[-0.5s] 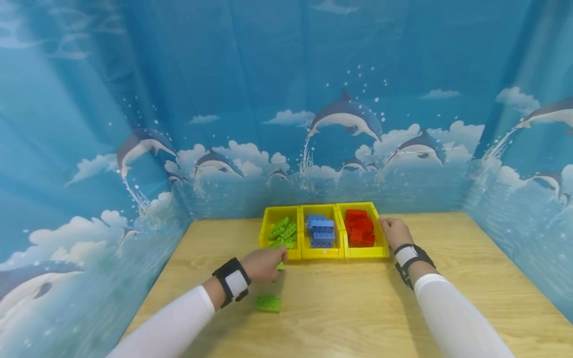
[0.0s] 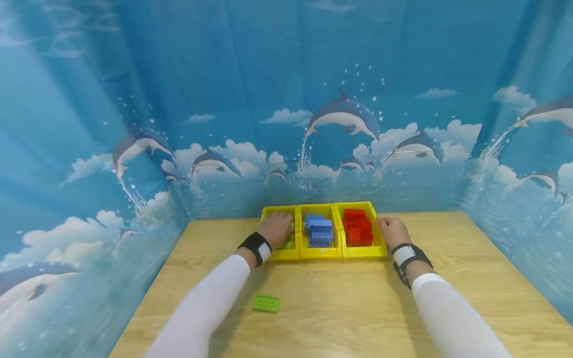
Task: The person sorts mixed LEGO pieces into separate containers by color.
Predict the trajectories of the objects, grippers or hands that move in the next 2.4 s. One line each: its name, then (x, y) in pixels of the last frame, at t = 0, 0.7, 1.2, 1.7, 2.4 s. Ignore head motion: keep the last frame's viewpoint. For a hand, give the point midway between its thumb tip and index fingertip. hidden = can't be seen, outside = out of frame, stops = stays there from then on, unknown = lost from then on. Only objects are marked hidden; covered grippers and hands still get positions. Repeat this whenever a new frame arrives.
left hand: (290, 226) (262, 220) (262, 226) (261, 225) unknown
right hand: (378, 219) (378, 219) (378, 219) (272, 281) unknown

